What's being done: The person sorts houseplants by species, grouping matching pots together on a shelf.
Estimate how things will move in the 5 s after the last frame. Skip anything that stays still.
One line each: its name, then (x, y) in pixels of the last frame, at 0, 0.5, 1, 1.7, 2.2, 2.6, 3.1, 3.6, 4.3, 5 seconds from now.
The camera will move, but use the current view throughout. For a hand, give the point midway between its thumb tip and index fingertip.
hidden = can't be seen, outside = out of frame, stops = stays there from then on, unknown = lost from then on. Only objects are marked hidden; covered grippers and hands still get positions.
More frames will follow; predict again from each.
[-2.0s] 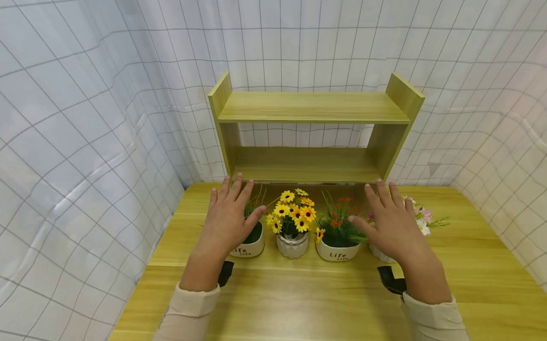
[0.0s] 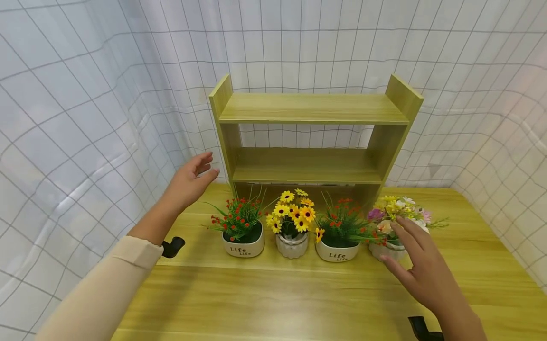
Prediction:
left hand: (207, 160) (216, 144) (216, 136) (223, 136) (218, 130) (220, 137) stops
right hand: (376, 241) (384, 256) (398, 251) (407, 247) (401, 242) (398, 239) (396, 240) (392, 240) (390, 238) (392, 235)

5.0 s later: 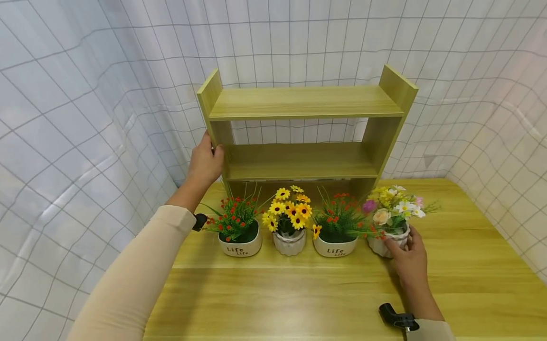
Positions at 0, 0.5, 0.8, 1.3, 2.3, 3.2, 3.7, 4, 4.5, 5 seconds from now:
white ribbed pot of mixed-color flowers: (391, 222) (405, 217) (416, 209) (426, 191) (427, 135) (410, 90) (410, 70) (403, 61) (402, 60) (386, 60)
right hand: (389, 229) (400, 226) (409, 220) (419, 204) (419, 150) (400, 108) (401, 89) (395, 80) (393, 76) (377, 75)

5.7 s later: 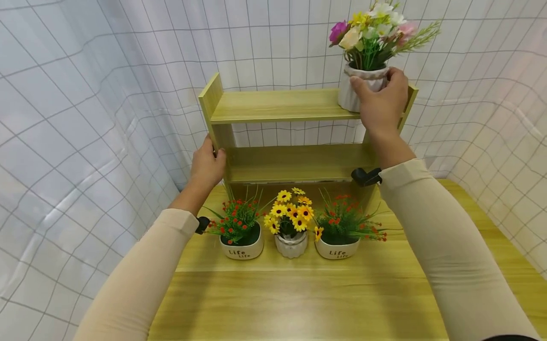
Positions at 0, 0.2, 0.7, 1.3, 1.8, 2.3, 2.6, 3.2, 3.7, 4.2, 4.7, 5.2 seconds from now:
right hand: (359, 72) (360, 71) (361, 71) (363, 99) (339, 158) (326, 195) (323, 209) (310, 231) (304, 240) (302, 243) (303, 243) (290, 242)

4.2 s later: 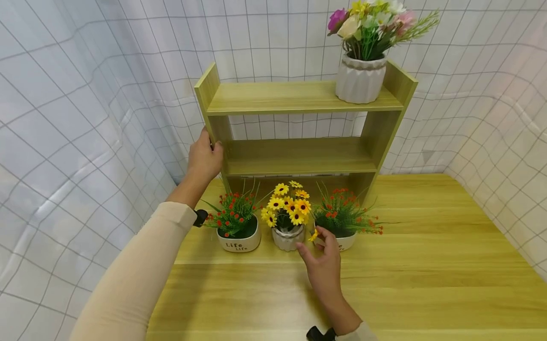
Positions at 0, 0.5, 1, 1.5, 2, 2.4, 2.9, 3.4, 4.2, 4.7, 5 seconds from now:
right hand: (297, 235) (299, 235) (285, 234) (283, 232) (283, 230) (281, 228) stops

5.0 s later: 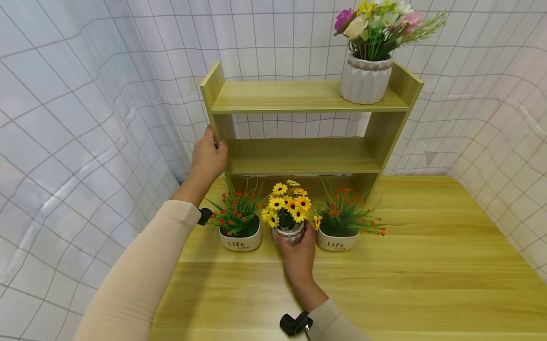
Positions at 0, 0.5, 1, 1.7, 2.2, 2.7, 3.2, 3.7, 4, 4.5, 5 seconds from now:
white ribbed pot of yellow sunflowers: (289, 216) (289, 215) (292, 212) (293, 203) (301, 187) (304, 170) (300, 160) (302, 140) (303, 125) (305, 105) (301, 85)
right hand: (281, 226) (284, 225) (286, 223) (287, 216) (294, 203) (295, 188) (293, 179) (296, 160) (297, 147) (298, 128) (294, 108)

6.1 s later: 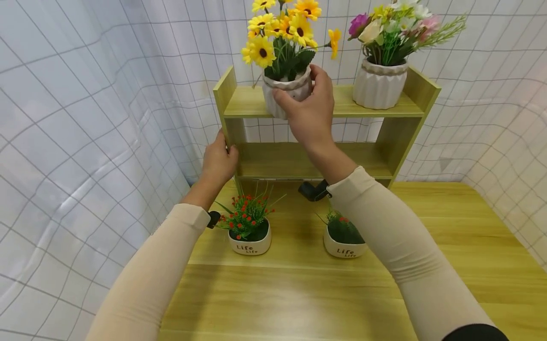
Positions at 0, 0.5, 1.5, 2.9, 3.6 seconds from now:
right hand: (282, 77) (278, 74) (268, 74) (289, 88) (322, 152)

